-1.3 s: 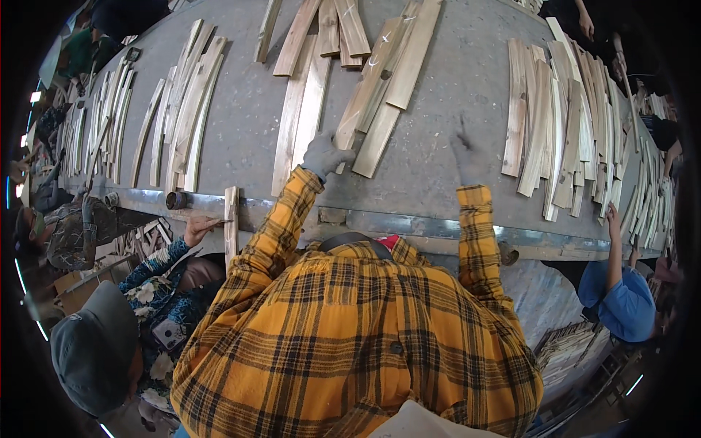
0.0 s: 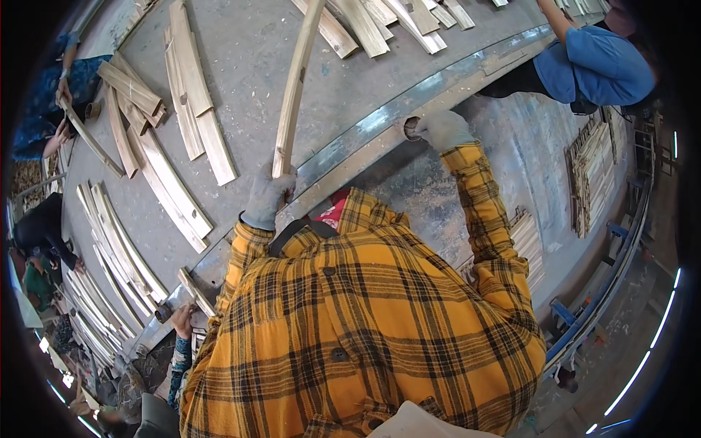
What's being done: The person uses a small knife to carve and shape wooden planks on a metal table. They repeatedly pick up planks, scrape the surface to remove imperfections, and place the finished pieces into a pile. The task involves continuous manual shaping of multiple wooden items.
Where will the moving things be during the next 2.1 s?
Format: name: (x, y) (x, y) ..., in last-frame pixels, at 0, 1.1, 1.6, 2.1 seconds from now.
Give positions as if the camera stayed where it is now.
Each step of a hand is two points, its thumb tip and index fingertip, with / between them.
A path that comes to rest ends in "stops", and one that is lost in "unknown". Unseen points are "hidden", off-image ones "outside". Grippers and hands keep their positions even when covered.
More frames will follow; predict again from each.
wooden plank with dark knots: (296, 83) (249, 82) (247, 79) (240, 95)
small knife: hidden (280, 122) (276, 131) (274, 141)
left hand: (292, 178)/(292, 169) (272, 169)/(263, 140) (271, 174)/(255, 145) (263, 178)/(266, 150)
right hand: (425, 131)/(423, 126) (312, 131)/(289, 119) (296, 139)/(275, 132) (279, 143)/(264, 132)

